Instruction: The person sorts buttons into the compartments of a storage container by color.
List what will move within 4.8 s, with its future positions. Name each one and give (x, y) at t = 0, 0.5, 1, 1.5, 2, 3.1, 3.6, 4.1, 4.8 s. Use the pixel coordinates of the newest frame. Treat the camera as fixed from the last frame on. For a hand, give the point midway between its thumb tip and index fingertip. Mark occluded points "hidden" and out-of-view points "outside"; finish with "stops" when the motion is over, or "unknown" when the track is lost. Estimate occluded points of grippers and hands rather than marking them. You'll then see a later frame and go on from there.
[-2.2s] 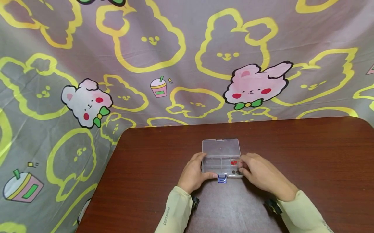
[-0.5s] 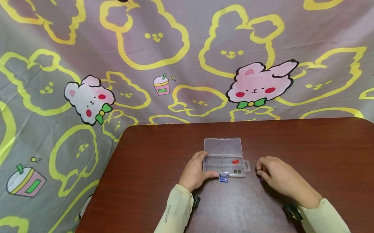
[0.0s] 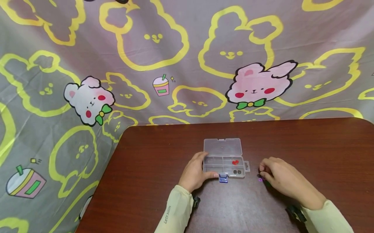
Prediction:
black button: (259, 175) (259, 174) (258, 174) (258, 174) (258, 175) (255, 172) (249, 170) hidden hidden
right hand: (261, 174) (260, 176) (259, 177) (259, 177) (259, 177) (256, 175) (251, 172) (245, 171) (237, 169)

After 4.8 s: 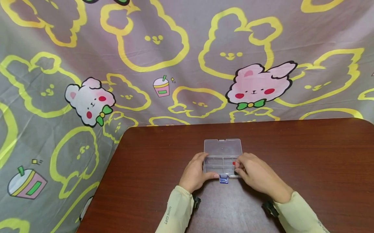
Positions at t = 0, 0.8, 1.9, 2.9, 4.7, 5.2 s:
right hand: (237, 170) (231, 171) (230, 171) (240, 170) (262, 172) (266, 176)

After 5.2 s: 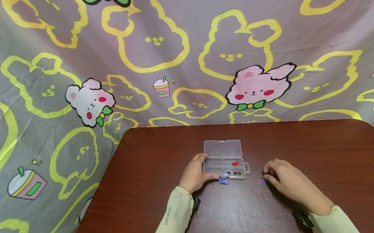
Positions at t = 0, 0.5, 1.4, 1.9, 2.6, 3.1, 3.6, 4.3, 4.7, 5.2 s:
purple button: (264, 180) (264, 180) (264, 180) (262, 179) (262, 179) (262, 180) (257, 177) (249, 173) (243, 171) (235, 168)
right hand: (265, 177) (265, 180) (264, 181) (263, 181) (263, 181) (263, 181) (260, 177) (252, 173) (245, 171) (238, 167)

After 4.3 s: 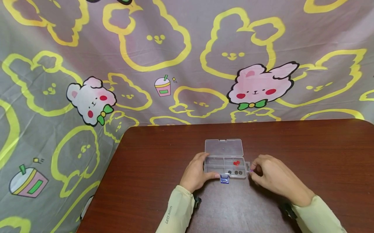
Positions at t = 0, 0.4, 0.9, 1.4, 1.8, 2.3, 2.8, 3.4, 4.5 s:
purple button: (251, 173) (244, 170) (236, 167) (230, 164) (225, 162) (219, 162) stops
right hand: (253, 173) (246, 171) (239, 167) (233, 166) (227, 164) (220, 164) (219, 163) (218, 163) (232, 162)

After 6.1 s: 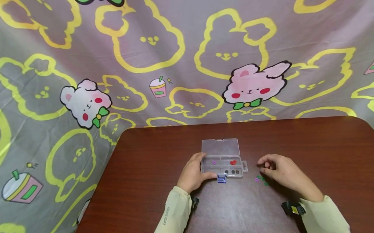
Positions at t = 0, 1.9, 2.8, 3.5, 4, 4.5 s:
purple button: hidden (263, 171) (262, 170) (258, 169) (252, 166) (245, 163)
right hand: (260, 168) (264, 173) (264, 172) (260, 168) (254, 166) (246, 164)

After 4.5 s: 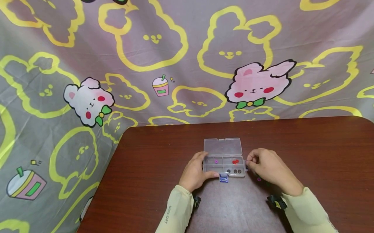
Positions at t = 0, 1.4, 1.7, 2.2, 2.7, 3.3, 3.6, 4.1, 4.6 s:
purple button: (247, 163) (225, 160) (222, 161) (219, 160) stops
right hand: (249, 164) (228, 162) (224, 162) (220, 162) (219, 162) (218, 162) (219, 161) (224, 160) (232, 160)

